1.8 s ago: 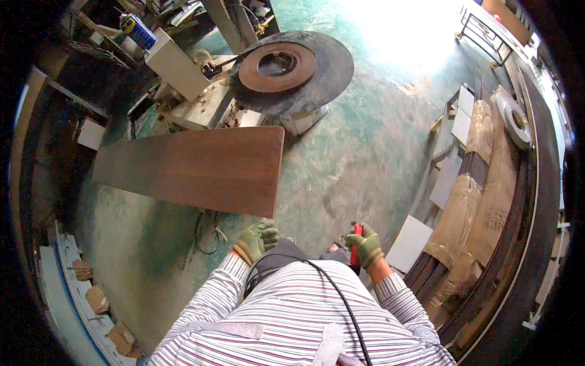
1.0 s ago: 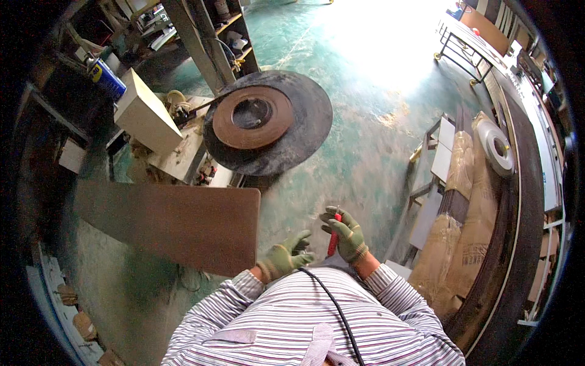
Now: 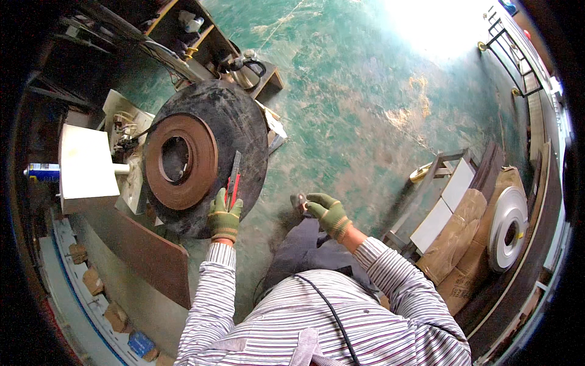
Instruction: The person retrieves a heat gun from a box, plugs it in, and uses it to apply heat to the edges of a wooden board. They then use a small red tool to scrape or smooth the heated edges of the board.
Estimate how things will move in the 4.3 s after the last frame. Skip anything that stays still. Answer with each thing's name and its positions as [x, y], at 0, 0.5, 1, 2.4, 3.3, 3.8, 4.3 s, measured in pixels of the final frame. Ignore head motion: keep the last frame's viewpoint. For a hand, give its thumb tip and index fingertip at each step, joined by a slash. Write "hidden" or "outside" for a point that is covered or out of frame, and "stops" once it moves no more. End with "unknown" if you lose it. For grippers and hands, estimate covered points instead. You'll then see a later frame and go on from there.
red-handled scraper knife: [234, 185] [228, 172] [234, 163] stops
open cardboard box: [272, 131] [272, 131] [272, 131] [272, 131] [272, 131] [242, 143] [247, 141]
left hand: [239, 202]/[222, 188] [231, 195]/[217, 184] [300, 195]/[292, 178] [303, 175]/[293, 176] [276, 145]/[266, 147] [280, 125]/[264, 120] [284, 125]/[264, 121]
right hand: [308, 205]/[306, 198] [319, 173]/[319, 171] [333, 159]/[333, 157] [316, 140]/[315, 143] [314, 151]/[311, 153] [326, 154]/[326, 156] [323, 154]/[323, 156]

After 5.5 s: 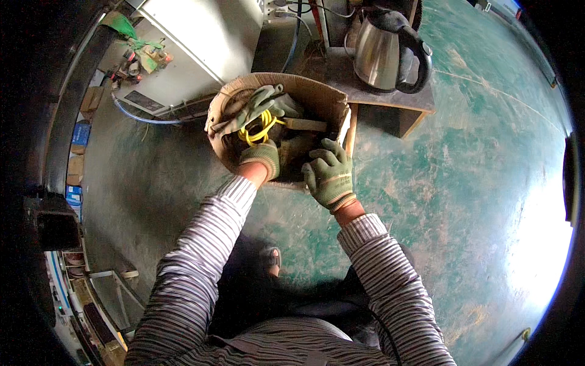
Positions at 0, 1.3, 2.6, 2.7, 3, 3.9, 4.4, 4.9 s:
bundle of gloves, yellow cord and small white box: [260, 117] [241, 124] [266, 106] [260, 104] [224, 107] [221, 120] [218, 175] [218, 175]
left hand: [272, 151]/[266, 150] [229, 105]/[233, 96] [280, 103]/[279, 91] [274, 102]/[273, 88] [232, 92]/[222, 79] [235, 97]/[214, 75] [294, 108]/[292, 98] [285, 112]/[277, 101]

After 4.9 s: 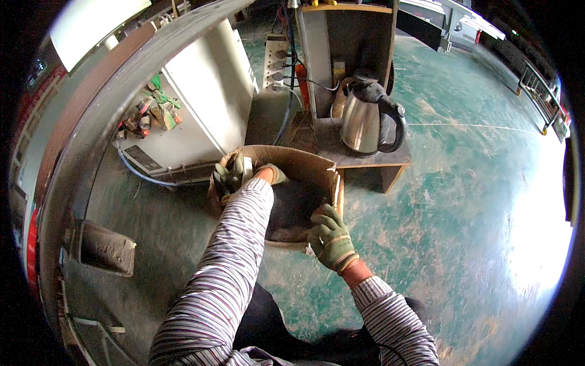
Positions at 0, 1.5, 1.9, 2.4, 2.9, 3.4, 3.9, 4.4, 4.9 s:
open cardboard box: [279, 197] [282, 201] [267, 227] stops
dark gray corded heat gun: hidden [208, 179] [259, 220] [207, 227] [252, 236] hidden hidden hidden [200, 241]
left hand: [280, 181]/[271, 171] [165, 193]/[197, 181] [213, 249]/[243, 226] [201, 244]/[211, 219] [228, 220]/[240, 212] [195, 206]/[199, 203] [173, 215]/[172, 210] [171, 219]/[169, 211] [174, 238]/[181, 224]
right hand: [313, 236]/[314, 231] [307, 226]/[309, 214] [263, 243]/[250, 209] [268, 243]/[252, 238] [280, 242]/[259, 225] [297, 252]/[292, 240] [384, 221]/[380, 218] [452, 181]/[453, 173] [480, 164]/[474, 150]

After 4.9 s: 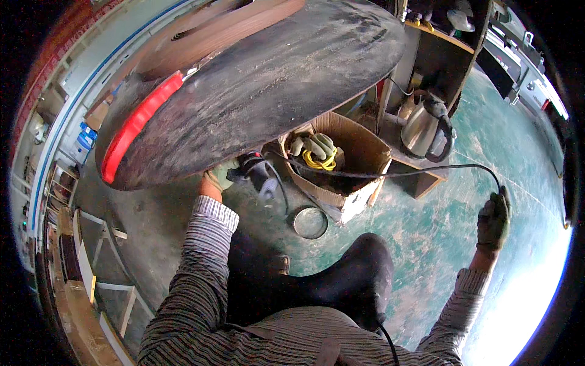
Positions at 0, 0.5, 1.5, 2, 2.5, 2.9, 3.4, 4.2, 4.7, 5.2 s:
dark gray corded heat gun: [256, 170] [240, 182] [216, 201] [206, 197] [197, 193] hidden hidden hidden hidden hidden
left hand: [236, 159]/[245, 150] [218, 152]/[219, 148] [180, 164]/[184, 158] [193, 168]/[191, 164] [193, 202]/[186, 200] [200, 202]/[190, 197] [218, 198]/[208, 191] [328, 93]/[316, 84] [348, 77]/[339, 70] [349, 95]/[348, 85]
right hand: [498, 199]/[497, 187] [501, 222]/[501, 211] [539, 225]/[543, 223] [528, 235]/[533, 225] [537, 189]/[542, 177] [529, 124]/[524, 110] [484, 52]/[472, 60] [368, 120]/[363, 124] [377, 132]/[369, 134] [373, 110]/[374, 109]

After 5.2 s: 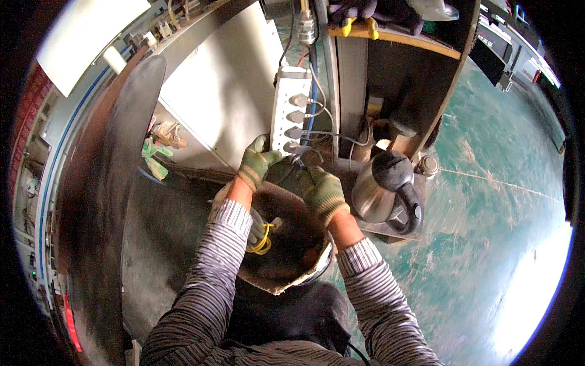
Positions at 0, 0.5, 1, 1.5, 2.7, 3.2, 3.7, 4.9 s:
white power strip: [291, 110] [289, 118] [290, 117] [291, 115] [290, 116] [293, 121] [295, 120] [283, 126]
left hand: [279, 154]/[278, 137] [275, 169]/[278, 144] [276, 159]/[283, 148] [274, 162]/[282, 146] [271, 165]/[272, 142] [279, 155]/[287, 144] [279, 136]/[290, 134] [261, 127]/[290, 129]
right hand: [302, 179]/[306, 174] [299, 182]/[300, 176] [293, 171]/[303, 167] [288, 169]/[294, 162] [293, 173]/[301, 166] [289, 181]/[304, 171] [296, 173]/[304, 174] [305, 175]/[308, 166]

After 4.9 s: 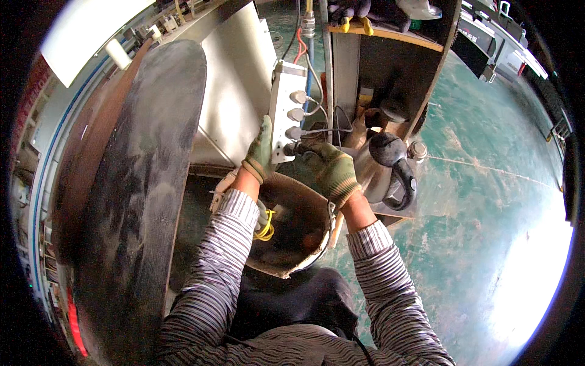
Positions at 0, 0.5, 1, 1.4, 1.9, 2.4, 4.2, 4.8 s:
dark kettle plug with cord: [293, 134] [293, 134] [293, 134] [293, 134] [318, 135] [305, 132] [299, 138] hidden
left hand: [265, 115]/[290, 118] [271, 121]/[297, 126] [272, 121]/[290, 130] [275, 125]/[290, 130] [270, 123]/[292, 129] [272, 126]/[290, 131] [264, 121]/[284, 122] [267, 125]/[290, 130]
right hand: [308, 158]/[309, 150] [303, 143]/[309, 144] [293, 137]/[301, 136] [304, 167]/[311, 159] [305, 151]/[312, 135] [290, 149]/[302, 136] [294, 148]/[301, 131] [307, 165]/[310, 136]

